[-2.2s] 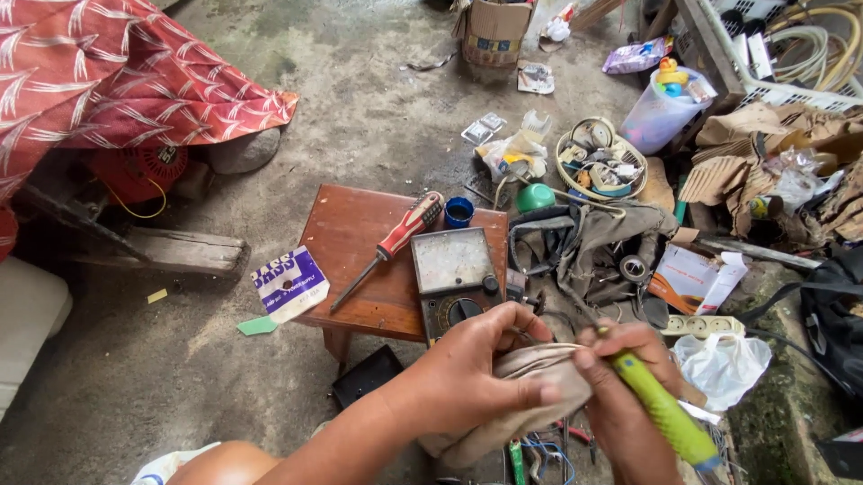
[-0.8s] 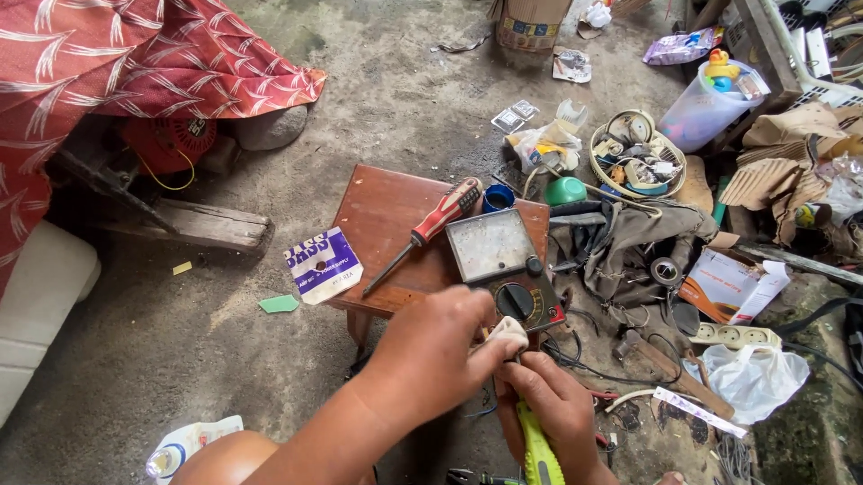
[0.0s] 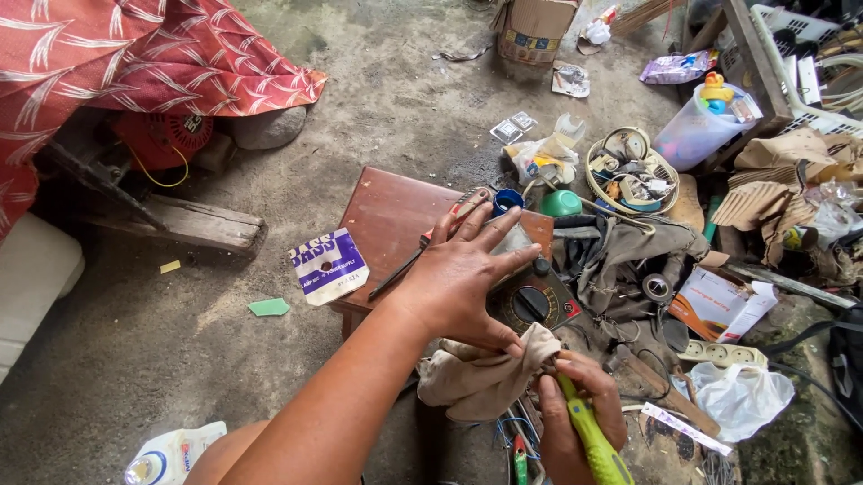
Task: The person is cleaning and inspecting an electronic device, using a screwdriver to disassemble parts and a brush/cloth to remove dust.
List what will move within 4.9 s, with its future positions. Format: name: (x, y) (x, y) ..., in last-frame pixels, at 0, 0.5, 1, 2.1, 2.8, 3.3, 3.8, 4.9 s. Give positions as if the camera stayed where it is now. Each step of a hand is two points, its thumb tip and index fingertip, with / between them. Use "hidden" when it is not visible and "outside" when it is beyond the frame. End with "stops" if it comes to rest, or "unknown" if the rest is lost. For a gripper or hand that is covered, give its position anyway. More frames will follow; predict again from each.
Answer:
beige cloth rag: (485, 376) (492, 372) (490, 379) (494, 377) (503, 377) (485, 379) (479, 383) (478, 382)
yellow-green screwdriver: (589, 428) (598, 414) (608, 401) (616, 385) (669, 394) (547, 412) stops
left hand: (507, 356)/(536, 251) (516, 358)/(536, 259) (517, 361)/(536, 261) (513, 362)/(534, 264) (512, 331)/(524, 269) (499, 330)/(525, 270) (494, 326)/(527, 272) (475, 303)/(524, 267)
right hand: (545, 385)/(561, 369) (542, 361)/(551, 347) (552, 358)/(560, 348) (554, 364)/(557, 352) (593, 355)/(598, 343) (509, 364)/(509, 326) (498, 346)/(512, 319) (504, 375)/(500, 352)

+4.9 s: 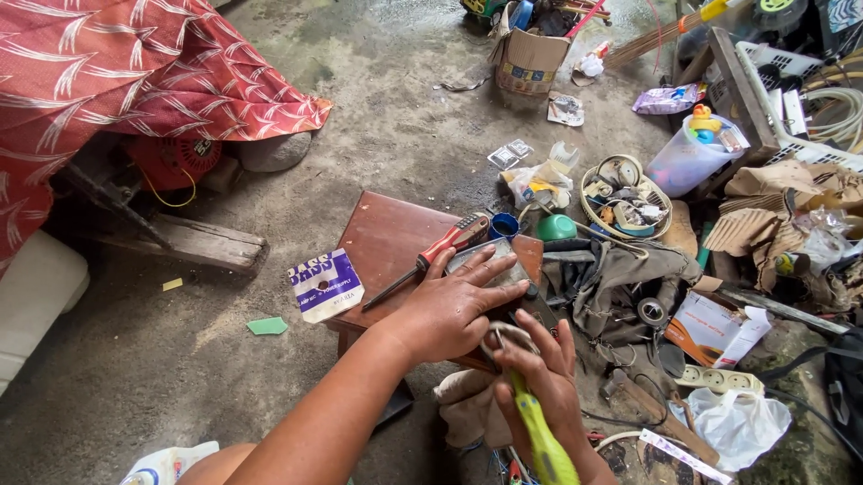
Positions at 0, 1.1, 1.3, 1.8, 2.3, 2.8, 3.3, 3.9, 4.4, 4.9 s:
beige cloth rag: (475, 399) (485, 400) (489, 401) (494, 406) (500, 408) (560, 378) (645, 388) (588, 444) (581, 435) (579, 428)
yellow-green screwdriver: (538, 428) (528, 427) (548, 435) (574, 389) (565, 398) (638, 410) (708, 431) (597, 429) hidden hidden
left hand: (473, 321)/(521, 287) (477, 325)/(526, 293) (478, 325)/(527, 295) (483, 325)/(523, 288) (483, 325)/(521, 292) (484, 330)/(523, 307) (605, 415)/(589, 419) (583, 459)/(570, 438) (574, 433)/(576, 418) (567, 415)/(546, 395)
right hand: (501, 392)/(497, 369) (509, 386)/(526, 360) (524, 397)/(543, 388) (532, 343)/(530, 327) (550, 350)/(567, 336) (624, 386)/(642, 359) (707, 422)/(709, 403) (584, 415)/(581, 423) (584, 391)/(567, 389) (591, 411)/(575, 383)

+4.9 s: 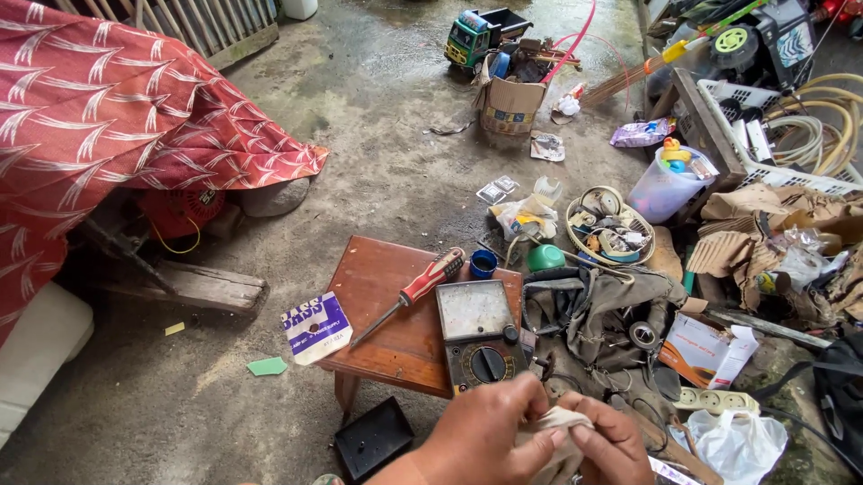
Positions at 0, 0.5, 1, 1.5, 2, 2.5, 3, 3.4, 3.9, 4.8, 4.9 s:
black analog multimeter: (480, 339) (485, 337) (488, 350) (501, 347) (509, 318) (503, 285) (490, 280) (496, 281) (512, 275) (501, 309) (496, 311)
beige cloth rag: (556, 442) (498, 457) (498, 457) outside (664, 474) outside outside (839, 393) stops
left hand: (548, 431)/(527, 412) (472, 371)/(435, 360) (454, 367)/(439, 342) (455, 356)/(454, 305) (447, 302)/(434, 258) (439, 266)/(430, 238) (435, 278)/(424, 237) (447, 278)/(438, 236) (463, 282)/(457, 231) (462, 299)/(456, 251) (466, 299)/(453, 251)
right hand: (580, 429)/(563, 401) (522, 392)/(521, 368) (503, 414)/(500, 412) (448, 463)/(448, 457) (786, 398)/(776, 370) unknown

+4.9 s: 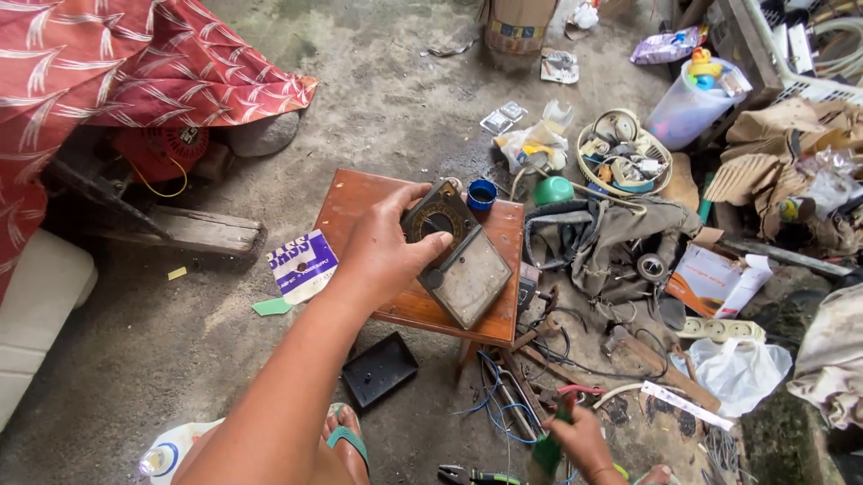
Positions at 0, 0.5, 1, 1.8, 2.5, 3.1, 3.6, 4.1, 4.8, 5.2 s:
green paintbrush with red tip: (554, 436) (635, 306) (575, 282) (599, 298) (573, 334) (516, 375) (596, 348) (508, 394) (485, 388) (572, 381)
left hand: (442, 245)/(430, 193) (449, 243)/(439, 182) (451, 249)/(447, 180) (445, 250)/(445, 186) (441, 254)/(436, 195) (438, 251)/(434, 195) (437, 250)/(429, 199) (437, 251)/(426, 196) (441, 255)/(440, 187) (431, 247)/(421, 202)
right hand: (561, 414)/(556, 413) (579, 300)/(602, 283) (543, 265)/(559, 261) (591, 304)/(597, 295) (533, 345)/(549, 330) (527, 391)/(528, 378) (563, 364)/(577, 354) (497, 433)/(510, 439) (500, 358)/(518, 354) (592, 364)/(599, 358)

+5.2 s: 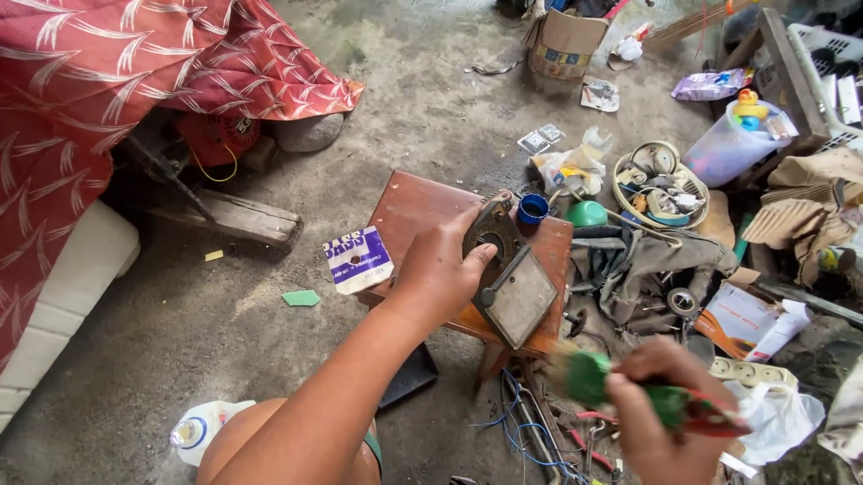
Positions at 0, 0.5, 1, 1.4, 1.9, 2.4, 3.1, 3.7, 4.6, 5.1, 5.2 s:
black analog multimeter: (507, 272) (513, 267) (509, 269) (508, 268) (506, 272) (520, 278) (530, 273) (532, 276) (526, 283) (512, 283) (511, 284)
green paintbrush with red tip: (636, 391) outside outside outside outside outside outside outside (586, 484) stops
left hand: (485, 251)/(476, 208) (482, 261)/(461, 200) (489, 275)/(466, 231) (487, 275)/(463, 232) (479, 274)/(453, 217) (497, 268)/(475, 229) (508, 272)/(490, 247) (512, 270)/(493, 241) (504, 286)/(485, 248) (488, 294)/(467, 253) (489, 294)/(466, 253)
right hand: (638, 383)/(646, 377) (574, 476)/(577, 472) (613, 343)/(617, 338) (503, 310)/(518, 290) (509, 312)/(510, 297) (561, 412)/(573, 416) (584, 474)/(610, 482) (648, 411)/(678, 398) (571, 474)/(578, 471) (571, 468)/(582, 467) (572, 454)/(589, 455)

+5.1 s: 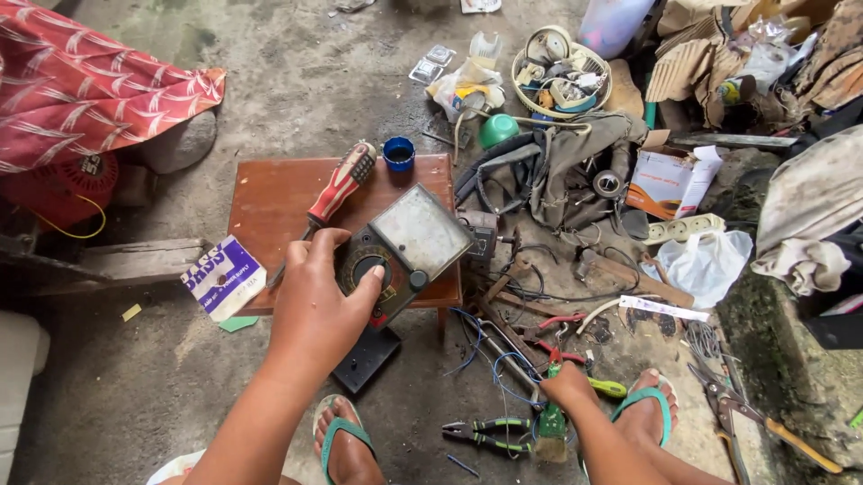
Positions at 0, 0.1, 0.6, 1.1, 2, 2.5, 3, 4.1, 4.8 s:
black analog multimeter: (401, 255) (401, 256) (406, 263) (405, 269) (340, 278) (342, 274) (339, 276) (340, 269) (337, 251)
green paintbrush with red tip: (552, 411) (552, 411) (536, 402) stops
small blue cap: (398, 154) (398, 154) (398, 154) (398, 154) (418, 194) (430, 185) stops
left hand: (376, 276)/(344, 240) (378, 276)/(343, 241) (423, 303)/(377, 234) (383, 356)/(396, 240) (352, 357)/(328, 267) (346, 350)/(328, 262) (346, 356)/(330, 267) (340, 332)/(321, 258) (295, 264)/(273, 236)
right hand: (551, 389)/(563, 383) (549, 376)/(566, 370) (551, 308)/(551, 300) (435, 190)/(433, 144) (427, 223)/(408, 183) (374, 372)/(359, 321) (384, 322)/(375, 272) (400, 296)/(406, 225) (564, 268)/(567, 258)

